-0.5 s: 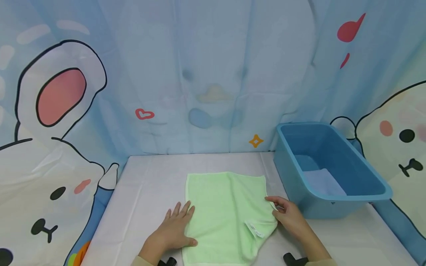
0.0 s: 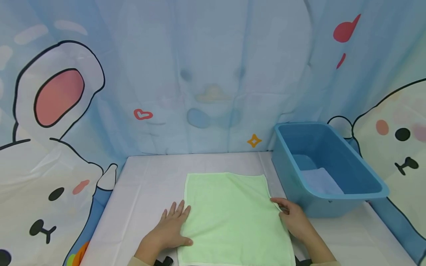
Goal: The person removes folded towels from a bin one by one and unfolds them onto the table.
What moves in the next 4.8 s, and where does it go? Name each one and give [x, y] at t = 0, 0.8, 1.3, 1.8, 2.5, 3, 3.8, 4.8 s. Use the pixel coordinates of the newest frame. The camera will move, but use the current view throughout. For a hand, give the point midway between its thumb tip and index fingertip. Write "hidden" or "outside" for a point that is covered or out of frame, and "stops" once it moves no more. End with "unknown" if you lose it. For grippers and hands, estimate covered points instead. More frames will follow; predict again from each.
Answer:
left hand: [205, 220] [205, 221] [223, 222] [242, 222] [241, 227] unknown
right hand: [285, 203] [280, 201] [264, 219] [245, 222] [248, 230] [255, 235] [264, 237] [243, 201]

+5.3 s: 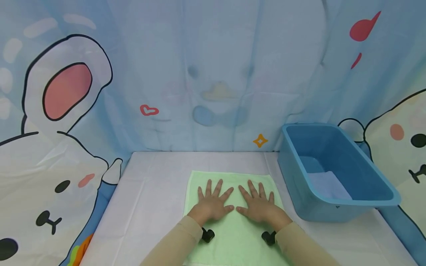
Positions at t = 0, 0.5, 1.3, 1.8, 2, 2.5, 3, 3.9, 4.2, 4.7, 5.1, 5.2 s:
right hand: [249, 195] [252, 188] [257, 180] [259, 180] [259, 180] [251, 213] [258, 232] [266, 247] [265, 247] unknown

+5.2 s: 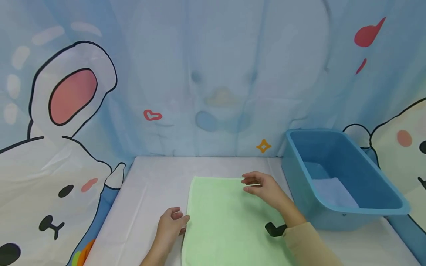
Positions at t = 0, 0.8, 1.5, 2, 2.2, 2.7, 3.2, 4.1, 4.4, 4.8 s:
light green towel: [238, 222] [238, 221] [238, 221] [238, 219] [236, 219] [227, 219] [213, 219] [189, 219] [181, 219] [170, 218]
left hand: [198, 209] [202, 218] [201, 217] [200, 217] [198, 217] [189, 214] [176, 212] [153, 212] [145, 212] [135, 212]
right hand: [254, 181] [259, 177] [264, 180] [263, 175] [262, 175] [254, 176] [244, 177] [224, 178] [215, 178] [204, 177]

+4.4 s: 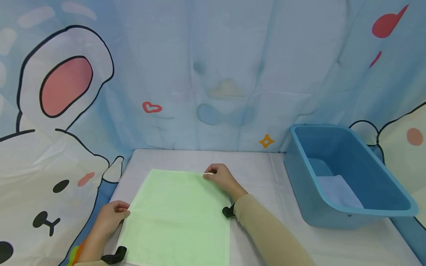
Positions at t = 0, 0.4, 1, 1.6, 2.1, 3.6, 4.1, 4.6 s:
light green towel: [180, 215] [170, 214] [161, 214] [155, 214] stops
left hand: [144, 207] [134, 207] [123, 208] [119, 210] [136, 213] [156, 222] [153, 223] [158, 195]
right hand: [216, 174] [205, 173] [192, 173] [190, 171] [199, 168] [201, 176] unknown

